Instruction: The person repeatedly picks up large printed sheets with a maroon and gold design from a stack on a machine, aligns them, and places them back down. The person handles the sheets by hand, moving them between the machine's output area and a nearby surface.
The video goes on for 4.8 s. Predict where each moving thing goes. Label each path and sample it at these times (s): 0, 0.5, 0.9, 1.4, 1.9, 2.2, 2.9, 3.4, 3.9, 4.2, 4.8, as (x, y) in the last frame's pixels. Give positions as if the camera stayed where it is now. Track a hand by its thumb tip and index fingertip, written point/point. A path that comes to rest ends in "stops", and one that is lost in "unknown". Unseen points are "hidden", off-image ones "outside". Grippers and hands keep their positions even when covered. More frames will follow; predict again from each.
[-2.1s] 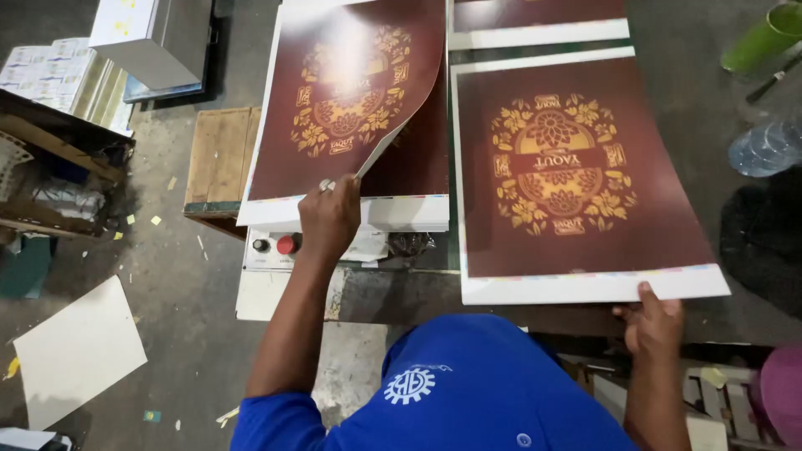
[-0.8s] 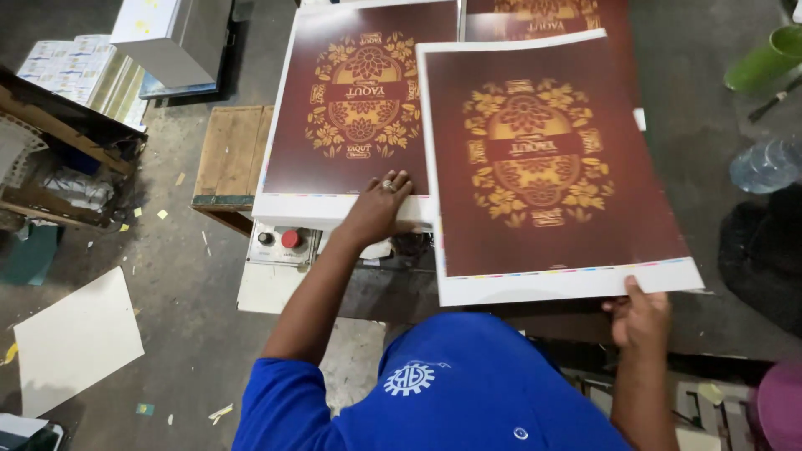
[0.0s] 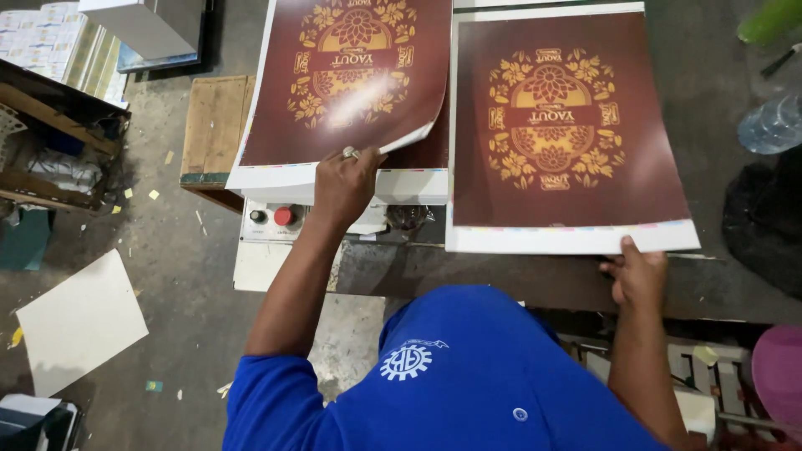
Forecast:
maroon and gold printed sheet: (554, 120) (524, 20) (524, 20) (524, 20) (524, 20) hidden hidden hidden hidden hidden hidden
maroon and gold printed sheet: (355, 63) (331, 57) (411, 111) (559, 131) (562, 129) (558, 93) outside outside outside hidden hidden
maroon and gold printed sheet: hidden hidden (277, 73) (331, 53) (332, 59) (330, 63) (428, 108) (569, 119) (562, 136) (552, 111) (546, 34)
maroon and gold printed sheet: hidden hidden hidden hidden hidden hidden (281, 68) (302, 66) (314, 69) (323, 68) (334, 96)
left hand: (380, 156)/(372, 162) (385, 172)/(392, 155) (463, 214)/(463, 204) (389, 183)/(388, 160) (385, 179)/(377, 180) (358, 151)/(357, 146) (488, 248)/(479, 224) (373, 193)/(373, 167) (374, 181)/(365, 185) (378, 193)/(376, 182) (431, 214)/(427, 197)
right hand: (625, 237)/(630, 230) (569, 213)/(570, 198) (550, 211)/(548, 200) (670, 260)/(675, 253) (650, 261)/(657, 252) (636, 209)/(636, 203) (534, 227)/(529, 217) (662, 245)/(670, 230) (653, 270)/(661, 261) (636, 229)/(636, 221) (532, 224)/(528, 207)

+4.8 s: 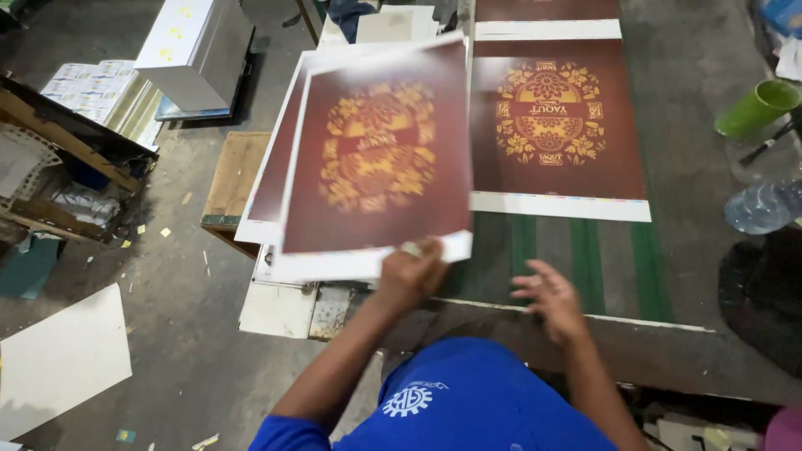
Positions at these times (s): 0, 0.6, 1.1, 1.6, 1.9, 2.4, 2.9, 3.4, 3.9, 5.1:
maroon and gold printed sheet: (378, 150) (510, 169) (554, 192) (546, 143) (536, 90) (536, 90) (536, 90) hidden hidden hidden
maroon and gold printed sheet: (273, 169) (347, 130) (350, 129) (350, 129) (350, 117) (435, 162) (554, 181) (549, 184) (539, 116) (539, 116)
maroon and gold printed sheet: hidden hidden hidden hidden (438, 161) (438, 161) (344, 123) (362, 138) (352, 137) (545, 184)
left hand: (442, 261)/(439, 244) (407, 245)/(394, 212) (383, 221)/(374, 223) (370, 234)/(375, 219) (374, 226)/(377, 209) (466, 274)/(463, 258) (382, 234)/(381, 216) (387, 228)/(384, 224) (400, 241)/(402, 225) (388, 220)/(386, 200)
right hand: (536, 278)/(531, 262) (625, 285)/(631, 273) (673, 325)/(681, 315) (640, 244)/(637, 242) (585, 270)/(592, 260) (530, 278)/(521, 273) (662, 312)/(665, 305) (640, 314)/(643, 306) (598, 251)/(605, 255) (672, 309)/(677, 301)

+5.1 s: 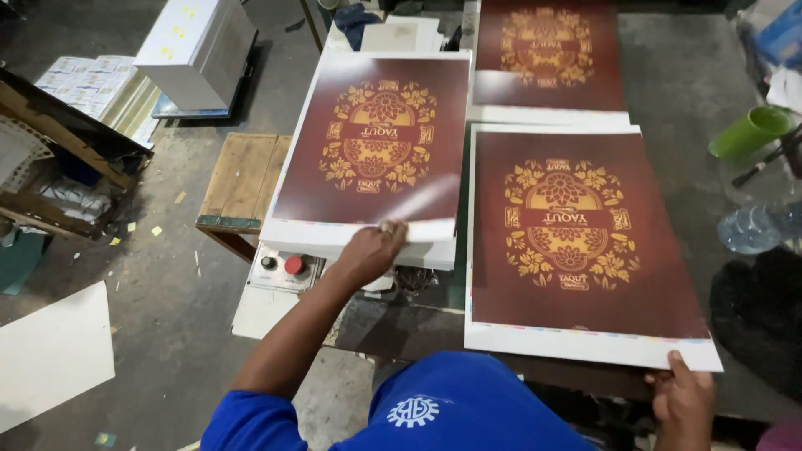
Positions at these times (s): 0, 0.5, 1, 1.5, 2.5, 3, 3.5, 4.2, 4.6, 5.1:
maroon and gold printed sheet: (568, 223) (565, 187) (569, 107) (569, 107) (569, 107) hidden hidden hidden hidden hidden
maroon and gold printed sheet: (378, 138) (397, 148) (403, 145) (473, 188) (561, 183) (550, 95) (550, 95) (550, 95) hidden hidden
maroon and gold printed sheet: hidden hidden (326, 170) (326, 170) (411, 147) (347, 121) (410, 127) (580, 207) (582, 165) (549, 77)
maroon and gold printed sheet: hidden hidden hidden hidden hidden hidden (344, 143) (398, 125) (401, 132) (406, 116)
left hand: (400, 243)/(399, 223) (398, 260)/(406, 249) (406, 255)/(412, 238) (460, 291)/(463, 274) (394, 265)/(397, 252) (394, 230)/(396, 224) (467, 271)/(466, 261) (394, 224)/(399, 216) (388, 226)/(389, 217) (431, 247)/(432, 234)
right hand: (673, 351)/(678, 343) (644, 299)/(648, 291) (581, 281)/(591, 268) (553, 304)/(555, 293) (616, 293)/(615, 288) (528, 289)/(524, 278) (554, 301)/(558, 291) (651, 359)/(657, 349) (616, 284)/(618, 277) (550, 267)/(554, 254)

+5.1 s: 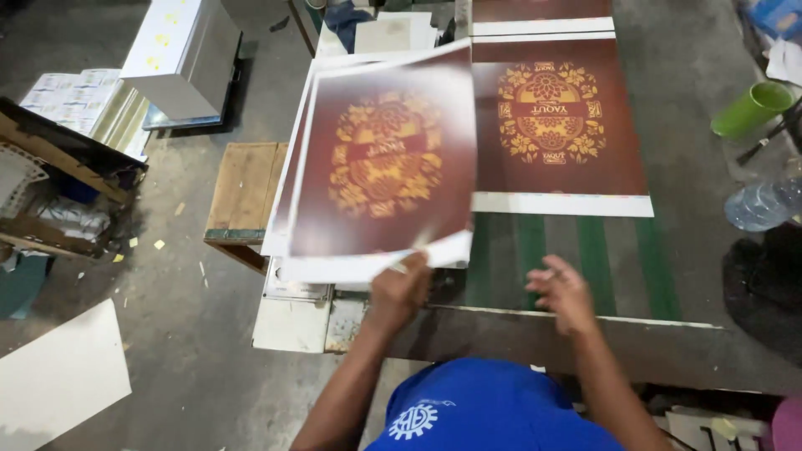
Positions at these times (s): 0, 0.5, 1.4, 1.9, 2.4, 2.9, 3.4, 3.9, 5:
maroon and gold printed sheet: (387, 155) (439, 182) (552, 191) (528, 130) (528, 130) (528, 130) hidden hidden hidden
maroon and gold printed sheet: hidden (326, 153) (374, 154) (376, 141) (465, 193) (574, 219) (558, 190) (553, 128) (553, 128)
maroon and gold printed sheet: hidden hidden hidden (276, 191) (276, 191) (367, 144) (373, 150) (380, 151) (579, 226)
maroon and gold printed sheet: hidden hidden hidden hidden hidden hidden hidden (274, 196) (365, 142)
left hand: (425, 268)/(425, 256) (425, 274)/(429, 261) (390, 255)/(384, 248) (415, 254)/(423, 233) (420, 260)/(419, 248) (381, 257)/(383, 237) (388, 270)/(382, 256) (401, 261)/(402, 241) (380, 240)/(383, 232)
right hand: (546, 272)/(550, 257) (561, 290)/(562, 280) (632, 295)/(635, 286) (543, 289)/(542, 272) (568, 301)/(570, 291) (667, 351)/(670, 343) (633, 299)/(636, 290) (551, 291)/(550, 278) (675, 351)/(681, 343)

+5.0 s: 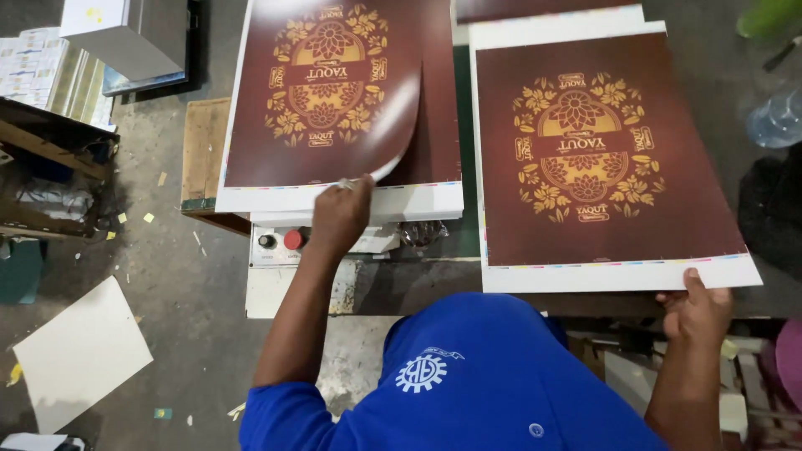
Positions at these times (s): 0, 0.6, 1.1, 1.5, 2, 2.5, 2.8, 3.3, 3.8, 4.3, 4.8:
maroon and gold printed sheet: (586, 148) (558, 85) (531, 20) (531, 20) hidden hidden hidden hidden hidden hidden hidden
maroon and gold printed sheet: (327, 78) (340, 97) (375, 127) (502, 111) (564, 139) (554, 96) (551, 45) (551, 45) hidden hidden hidden
maroon and gold printed sheet: hidden hidden (259, 91) (259, 91) (346, 65) (367, 81) (379, 96) (446, 117) (564, 132) (554, 126) (547, 48)
maroon and gold printed sheet: hidden hidden hidden hidden hidden hidden (269, 103) (269, 103) (339, 76) (350, 75) (343, 68)
left hand: (366, 189)/(368, 180) (391, 201)/(388, 191) (496, 260)/(484, 241) (388, 198)/(385, 181) (371, 199)/(365, 186) (379, 193)/(382, 185) (435, 230)/(430, 223) (422, 209)/(423, 200) (398, 215)/(386, 180) (366, 176)/(372, 167) (364, 175)/(367, 172)
right hand: (689, 269)/(696, 260) (641, 193)/(640, 188) (524, 240)/(510, 254) (627, 230)/(636, 215) (684, 261)/(687, 254) (658, 204)/(656, 202) (572, 230)/(579, 214) (560, 230)/(558, 224) (665, 263)/(666, 258) (641, 252)/(644, 246) (600, 215)/(599, 204)

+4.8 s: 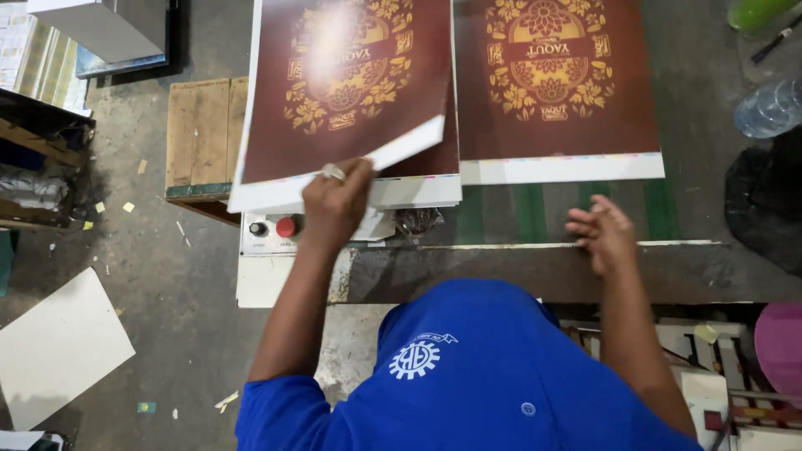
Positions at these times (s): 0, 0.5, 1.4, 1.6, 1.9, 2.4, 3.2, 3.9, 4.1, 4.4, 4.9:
maroon and gold printed sheet: (350, 58) (431, 100) (574, 121) (567, 100) (560, 49) (560, 49) hidden hidden hidden hidden hidden
maroon and gold printed sheet: hidden (292, 102) (359, 72) (364, 74) (375, 79) (446, 107) (581, 133) (550, 50) stops
maroon and gold printed sheet: hidden hidden hidden hidden (280, 92) (280, 92) (370, 45) (355, 73) (389, 89) (434, 105) (548, 118)
left hand: (365, 168)/(368, 165) (475, 233)/(470, 212) (362, 175)/(363, 169) (381, 182)/(381, 179) (406, 203)/(407, 189) (472, 237)/(473, 214) (377, 170)/(379, 167) (415, 206)/(414, 197) (466, 229)/(461, 220) (490, 239)/(481, 225) (415, 211)/(402, 163)
right hand: (597, 207)/(595, 196) (540, 216)/(535, 211) (654, 259)/(658, 251) (646, 222)/(650, 213) (625, 213)/(631, 206) (548, 224)/(550, 211) (661, 265)/(668, 255) (615, 218)/(624, 206) (540, 233)/(537, 214) (541, 221)/(544, 210) (648, 245)/(654, 235)

